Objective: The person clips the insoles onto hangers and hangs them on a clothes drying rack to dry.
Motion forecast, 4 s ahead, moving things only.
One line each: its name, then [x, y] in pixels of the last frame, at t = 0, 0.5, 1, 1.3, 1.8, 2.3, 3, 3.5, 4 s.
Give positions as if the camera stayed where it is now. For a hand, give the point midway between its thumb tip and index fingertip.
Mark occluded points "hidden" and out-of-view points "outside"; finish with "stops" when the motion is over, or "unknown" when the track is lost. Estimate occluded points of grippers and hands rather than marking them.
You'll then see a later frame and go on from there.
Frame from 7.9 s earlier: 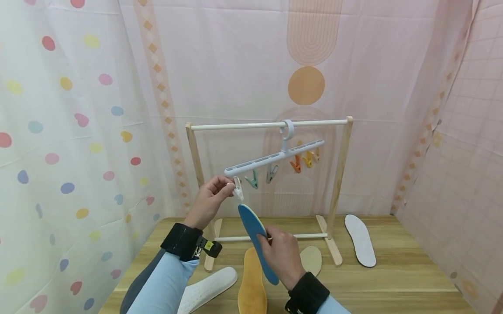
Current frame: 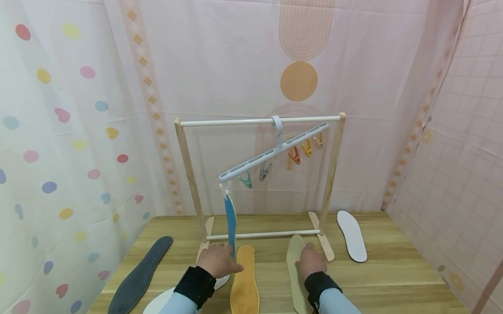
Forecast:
beige insole: [296, 275] [296, 275] [294, 275] [295, 273] [293, 265] [289, 257] [288, 250] [286, 248] [282, 245]
left hand: [227, 261] [224, 260] [224, 261] [224, 261] [224, 260] [224, 260] [225, 259] [234, 253] [249, 224]
right hand: [290, 257] [289, 257] [286, 255] [286, 253] [283, 244] [282, 240] [281, 236] [278, 233] [272, 231]

